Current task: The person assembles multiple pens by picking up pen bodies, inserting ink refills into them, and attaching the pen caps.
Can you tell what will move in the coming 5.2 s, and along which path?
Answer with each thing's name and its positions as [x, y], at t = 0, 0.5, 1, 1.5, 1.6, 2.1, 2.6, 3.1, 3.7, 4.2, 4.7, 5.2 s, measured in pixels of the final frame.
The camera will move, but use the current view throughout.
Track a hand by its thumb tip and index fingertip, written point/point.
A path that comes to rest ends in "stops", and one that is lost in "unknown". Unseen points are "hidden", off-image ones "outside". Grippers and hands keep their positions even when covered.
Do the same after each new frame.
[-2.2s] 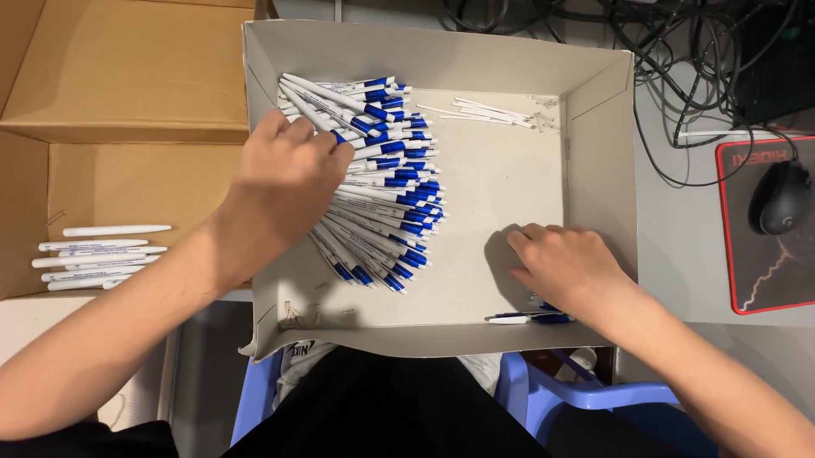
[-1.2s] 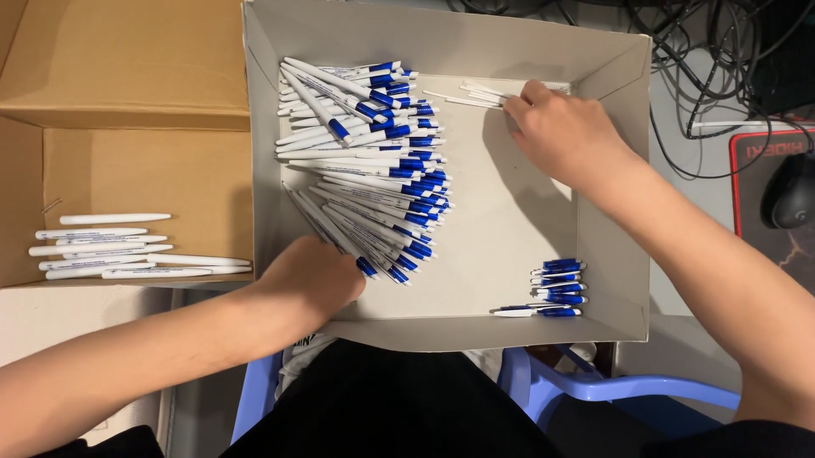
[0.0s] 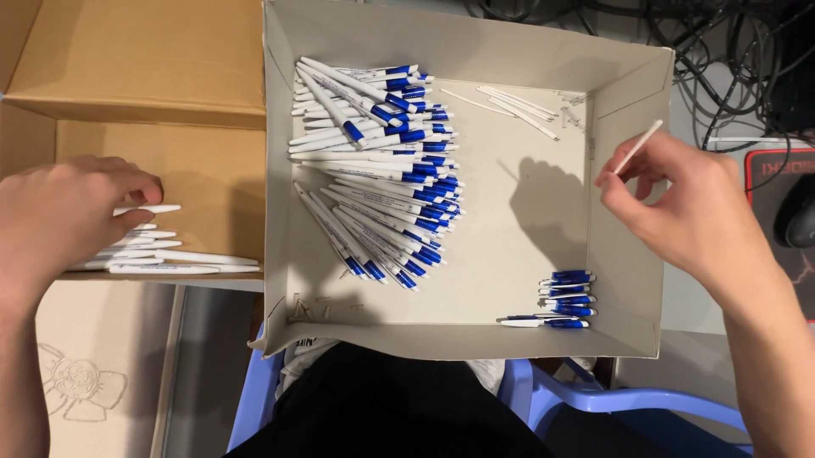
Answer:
white pen barrel: [134, 210] [151, 200] [161, 199] [168, 196] [169, 196] [168, 179] [168, 179] [168, 179] [168, 179] [168, 179] [168, 179] [179, 175]
thin white ink refill: [637, 149] [583, 154] [550, 157] [558, 154] [568, 153] [504, 303] [642, 249] [575, 269] [558, 281] [524, 285] [511, 252] [521, 241]
small metal spring: hidden hidden hidden hidden hidden hidden [454, 248] [464, 265] [462, 268] [462, 268] [458, 247] [476, 231]
left hand: [139, 207]/[147, 207] [162, 195]/[165, 192] [175, 201]/[178, 195] [180, 197]/[184, 192] [184, 203]/[184, 183] [434, 306]/[451, 273] [439, 259]/[440, 256] [443, 265]/[441, 263] [447, 269]/[445, 263] [445, 266]/[445, 266] [375, 289]/[368, 166] [197, 184]/[191, 161]
right hand: [612, 184]/[612, 184] [601, 130]/[602, 135] [622, 157]/[601, 164] [623, 144]/[612, 159] [634, 146]/[622, 156] [481, 299]/[487, 306] [584, 240]/[504, 212] [527, 269]/[522, 267] [516, 276]/[501, 275] [490, 279]/[472, 264] [495, 254]/[478, 255] [513, 243]/[503, 240]

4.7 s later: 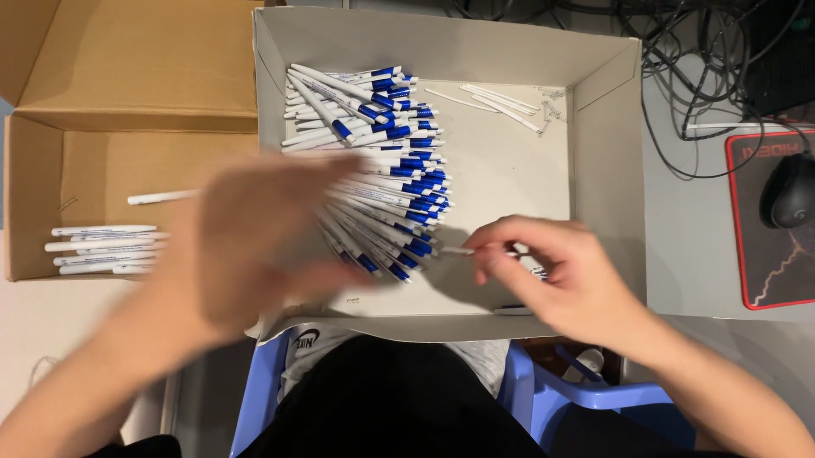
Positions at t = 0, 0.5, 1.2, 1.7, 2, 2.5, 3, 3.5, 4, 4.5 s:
white pen barrel: [168, 196] [184, 193] [339, 219] [379, 234] [421, 240] [410, 235] [314, 162] [259, 182] [263, 260] [242, 251]
thin white ink refill: [499, 252] [510, 242] [516, 235] [511, 238] [511, 235] [470, 261] hidden hidden hidden hidden
blue pen cap with white clip: hidden hidden hidden hidden hidden hidden [557, 265] [544, 254] [372, 319] [375, 289]
small metal spring: [448, 249] [467, 235] [465, 235] [464, 239] hidden hidden hidden hidden hidden hidden
left hand: [370, 292]/[359, 176] [201, 202]/[195, 180] [294, 237]/[279, 216] [335, 248]/[327, 227] [387, 256]/[392, 230] [366, 225]/[391, 213] [324, 219]/[320, 184] [290, 217]/[301, 205] [298, 261]/[308, 261] [297, 250]/[266, 258]
right hand: [484, 254]/[468, 257] [502, 245]/[492, 242] [509, 237]/[501, 235] [501, 240]/[489, 236] [503, 229]/[477, 207] [552, 231]/[543, 218] [564, 265]/[572, 265] [555, 259]/[564, 263] [386, 297]/[379, 301] [370, 298]/[355, 288]

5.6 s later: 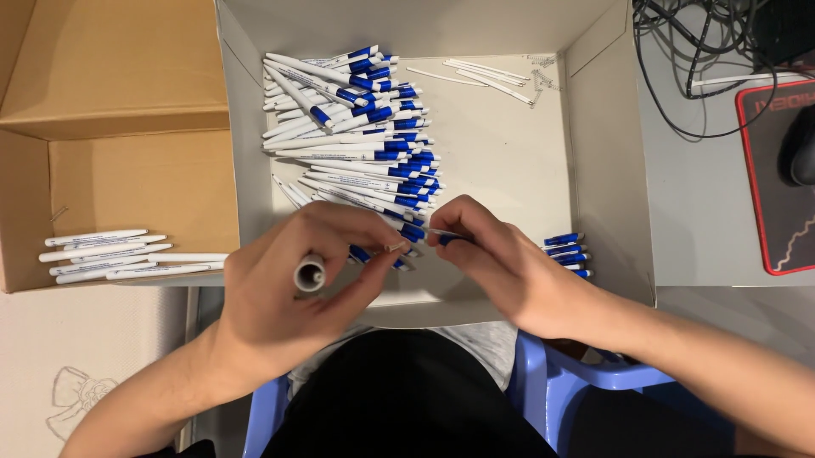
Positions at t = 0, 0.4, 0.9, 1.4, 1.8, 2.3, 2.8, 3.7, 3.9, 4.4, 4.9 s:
white pen barrel: [311, 272] [355, 262] [357, 242] [344, 235] [392, 225] [399, 232] [408, 240] [406, 233] [407, 239] stops
blue pen cap with white clip: [448, 235] [443, 249] [441, 252] [456, 234] [491, 213] [485, 235] [476, 243] [460, 233] [461, 232] [455, 235] [454, 239]
small beige plastic pen insert: [396, 247] [420, 238] hidden hidden hidden hidden hidden hidden hidden hidden hidden
left hand: [392, 250]/[330, 281] [398, 245]/[392, 237] [407, 246]/[358, 277] [404, 266]/[337, 280] [385, 239]/[388, 216] [392, 237]/[404, 221] [406, 244]/[415, 231] [425, 226]/[420, 220] [442, 254]/[438, 212] [431, 237]/[423, 220] [427, 233]/[420, 225]
right hand: [450, 241]/[435, 249] [435, 267]/[431, 239] [432, 269]/[432, 242] [455, 248]/[450, 235] [490, 221]/[459, 205] [481, 242]/[462, 218] [466, 251]/[445, 222] [464, 248]/[462, 213] [471, 239]/[458, 225] [473, 248]/[463, 223] [468, 252]/[461, 225]

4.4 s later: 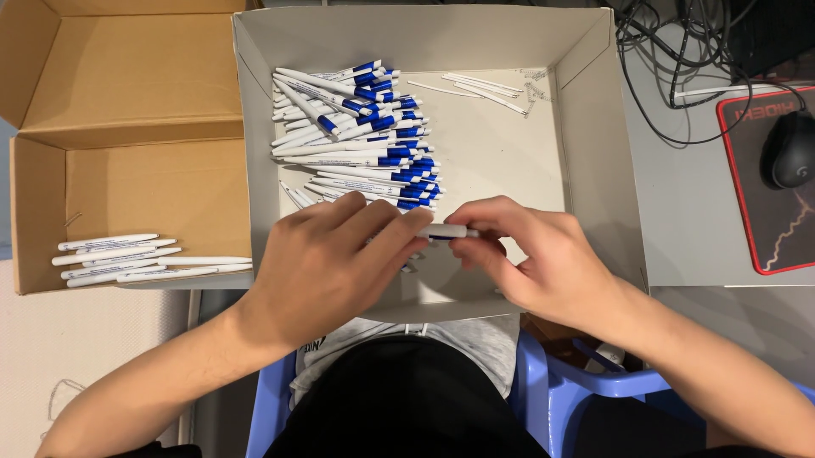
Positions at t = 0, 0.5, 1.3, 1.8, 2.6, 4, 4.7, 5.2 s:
white pen barrel: [397, 233] [397, 235] [399, 240] [403, 231] [411, 240] [291, 114] stops
thin white ink refill: [443, 89] [443, 89] [443, 89] [443, 89] [443, 89] [433, 98] [461, 158] [512, 197]
blue pen cap with white clip: [447, 232] [446, 235] [451, 243] [454, 232] [449, 241] [321, 144] stops
left hand: [424, 234]/[417, 219] [421, 230]/[415, 223] [394, 229]/[432, 228] [380, 226]/[433, 221] [381, 230]/[406, 221] [290, 241]/[293, 262] [290, 277]/[310, 300] [290, 272]/[308, 299]
right hand: [465, 246]/[455, 222] [460, 250]/[453, 224] [464, 229]/[479, 273] [463, 240]/[458, 235] [456, 235]/[491, 273] [471, 99]/[484, 106] [518, 193]/[506, 192] [556, 192]/[551, 195]

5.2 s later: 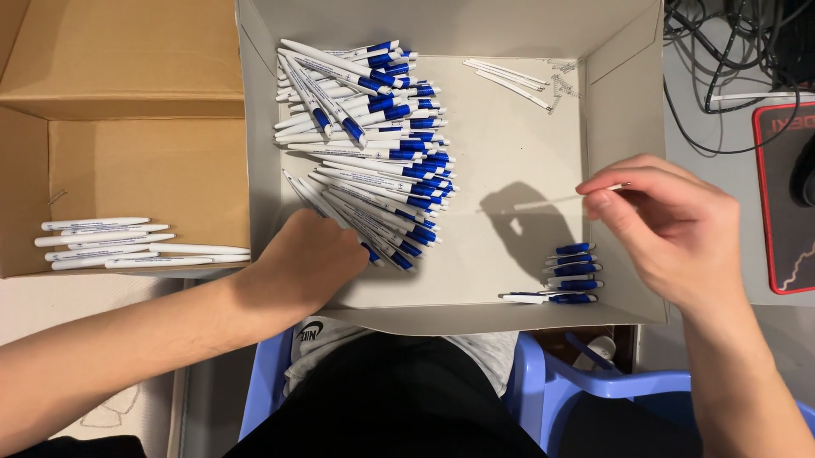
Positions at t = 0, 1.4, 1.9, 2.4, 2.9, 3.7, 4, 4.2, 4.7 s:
white pen barrel: [96, 223] [117, 221] [76, 112] [333, 195] [310, 154] [332, 164] [338, 195] [311, 196] [298, 178]
thin white ink refill: [560, 201] [501, 211] [528, 178] [543, 196] [543, 85] [467, 199] [469, 210] [456, 196] [429, 191]
small metal spring: hidden hidden hidden hidden hidden [451, 196] [435, 203] [432, 204] [420, 192]
left hand: [297, 255]/[315, 285] [105, 205]/[127, 213] [55, 116]/[35, 114] [303, 199]/[320, 182] [287, 189]/[314, 166] [427, 233]/[422, 183] [419, 207]/[416, 206] [405, 202]/[353, 225] [393, 190]/[347, 220]
right hand: [593, 192]/[586, 195] [511, 223]/[520, 229] [551, 185]/[523, 164] [555, 201]/[540, 198] [602, 102]/[580, 103] [472, 201]/[471, 204] [477, 216]/[445, 175] [488, 195]/[461, 164] [461, 198]/[450, 194]

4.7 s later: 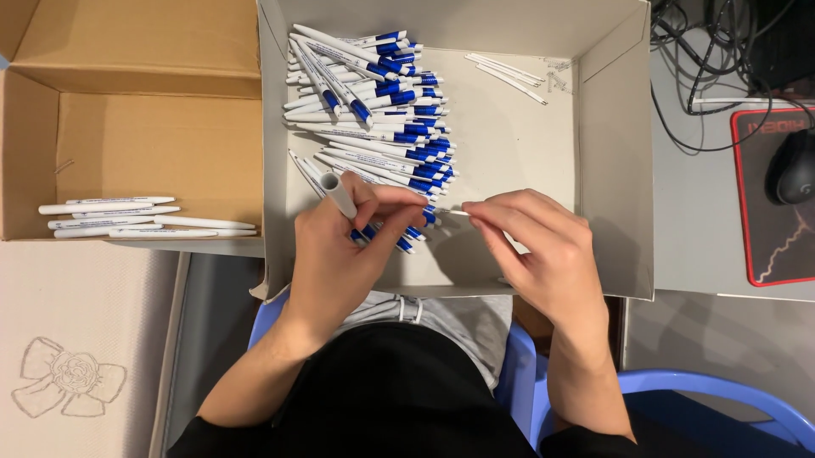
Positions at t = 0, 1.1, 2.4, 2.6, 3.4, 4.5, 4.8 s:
white pen barrel: [339, 196] [445, 213] [373, 231] [305, 234] [434, 263] [368, 198] [377, 195]
thin white ink refill: [461, 212] [529, 219] hidden hidden hidden hidden hidden
blue pen cap with white clip: hidden hidden hidden hidden hidden [537, 226] [513, 221]
small metal spring: [439, 210] [509, 217] hidden hidden hidden hidden hidden
small beige plastic pen insert: [498, 235] [498, 235] [498, 235] [486, 218] [463, 244] [442, 230] [459, 228]
left hand: [413, 206]/[369, 234] [441, 228]/[428, 213] [382, 251]/[416, 238] [336, 252]/[359, 245] [415, 257]/[441, 248] [418, 235]/[358, 237] [427, 227]/[366, 232]
right hand: [475, 216]/[465, 212] [545, 216]/[545, 219] [505, 218]/[495, 203] [497, 215]/[499, 212] [464, 263]/[464, 249] [551, 238]/[533, 209] [520, 240]/[505, 228]

